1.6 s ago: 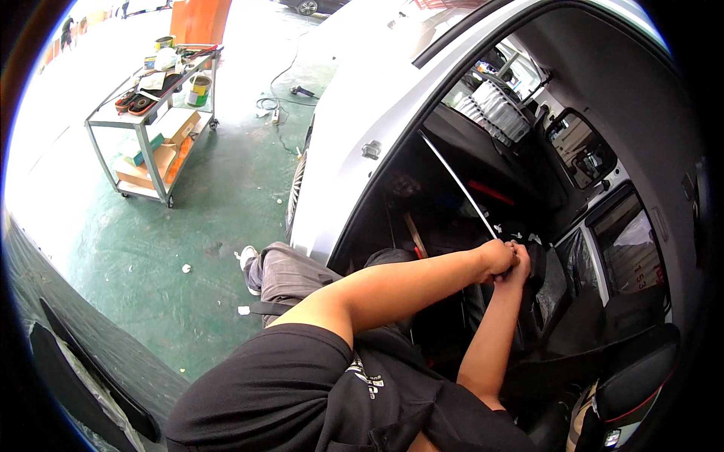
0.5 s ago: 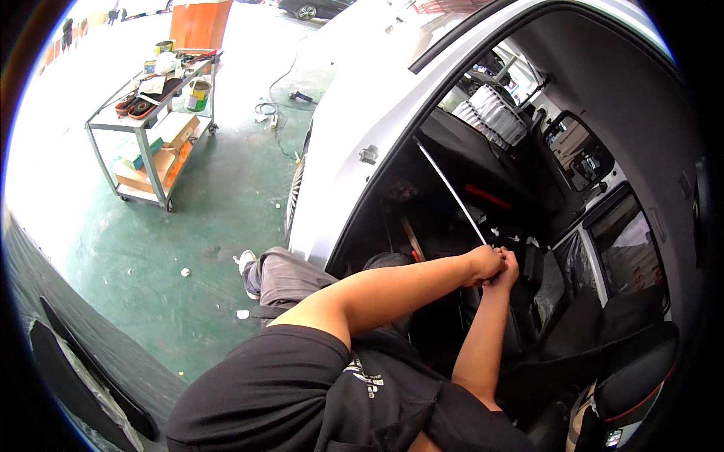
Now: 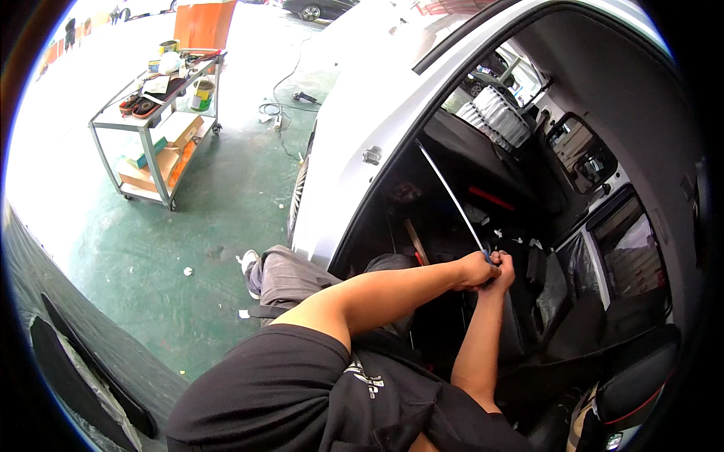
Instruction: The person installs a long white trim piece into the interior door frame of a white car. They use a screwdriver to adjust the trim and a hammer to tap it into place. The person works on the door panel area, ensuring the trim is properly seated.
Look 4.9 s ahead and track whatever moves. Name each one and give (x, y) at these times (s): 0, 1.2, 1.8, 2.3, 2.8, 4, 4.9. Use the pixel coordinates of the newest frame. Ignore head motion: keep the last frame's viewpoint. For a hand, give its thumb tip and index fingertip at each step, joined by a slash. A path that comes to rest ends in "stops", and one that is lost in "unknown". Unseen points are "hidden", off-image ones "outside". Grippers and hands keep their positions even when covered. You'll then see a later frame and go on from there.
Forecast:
long metal rod with blue handle: (458, 206) (462, 192) (467, 192) (464, 197) (464, 202) hidden hidden
left hand: (500, 272)/(494, 274) (509, 264)/(508, 268) (515, 260)/(510, 260) (516, 270)/(510, 271) (505, 256)/(493, 267) (273, 138)/(273, 147) (343, 14)/(339, 14)
right hand: (504, 252)/(502, 255) (512, 244)/(510, 247) (514, 242)/(512, 243) (511, 249)/(510, 251) (508, 249)/(505, 251) (448, 300)/(446, 308) (422, 62)/(421, 65)

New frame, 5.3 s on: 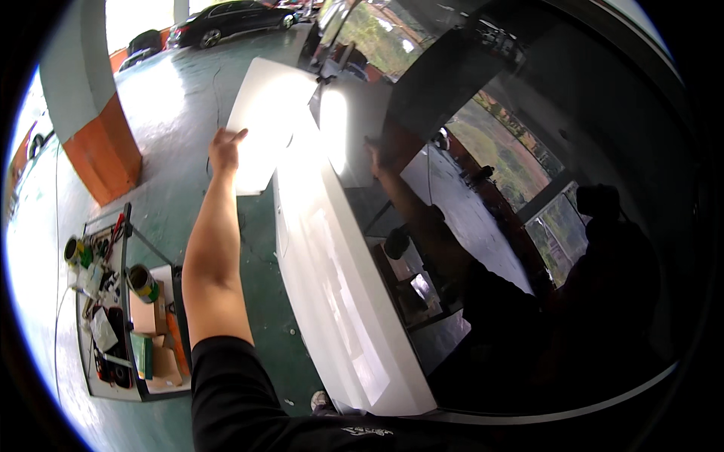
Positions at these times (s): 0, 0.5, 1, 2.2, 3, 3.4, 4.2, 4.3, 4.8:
long metal rod with blue handle: hidden hidden (429, 392) (467, 381) (470, 380) (470, 376) (469, 342) (469, 332) (471, 308)
white rectangular light panel: (269, 122) (259, 121) (251, 125) stops
left hand: (244, 130)/(233, 128) (234, 190)/(221, 195) (254, 341)/(257, 345) outside outside outside outside outside outside
right hand: (410, 194)/(411, 192) (477, 399)/(483, 388) (447, 410)/(443, 405) (458, 403)/(450, 391) (465, 395)/(459, 391) (468, 394)/(462, 391) (492, 359)/(489, 363) (494, 353)/(491, 356) (513, 330)/(511, 326)

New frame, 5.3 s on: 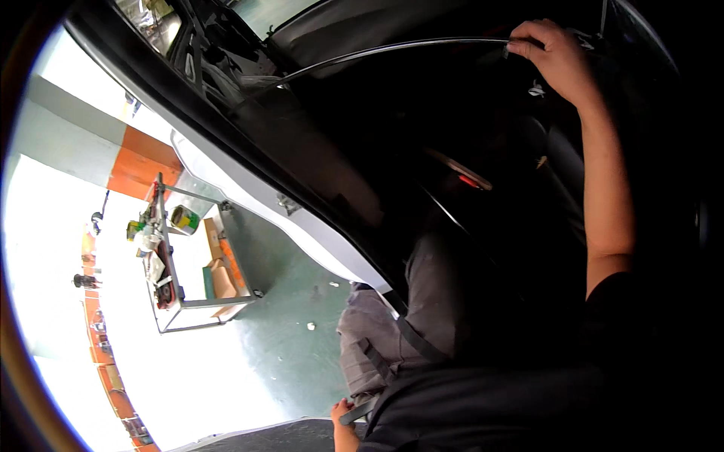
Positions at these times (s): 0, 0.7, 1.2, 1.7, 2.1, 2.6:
long metal rod with blue handle: (424, 42) (373, 94) (373, 94) (373, 94) (373, 94) hidden
flat wooden tapping paddle: (460, 169) hidden hidden (453, 200) (388, 288) (309, 292)
small red-orange punch tool: (468, 181) (468, 181) (467, 176) (461, 220) (422, 256) (352, 312)
left hand: (345, 395)/(345, 396) (332, 383)/(330, 381) (332, 377)/(333, 380) (316, 345)/(314, 343) (410, 318)/(402, 306) (358, 323)/(359, 312)
right hand: (517, 46)/(519, 42) (500, 111)/(502, 96) (465, 180)/(466, 162) (457, 228)/(460, 221) (411, 322)/(410, 318) (333, 311)/(341, 305)

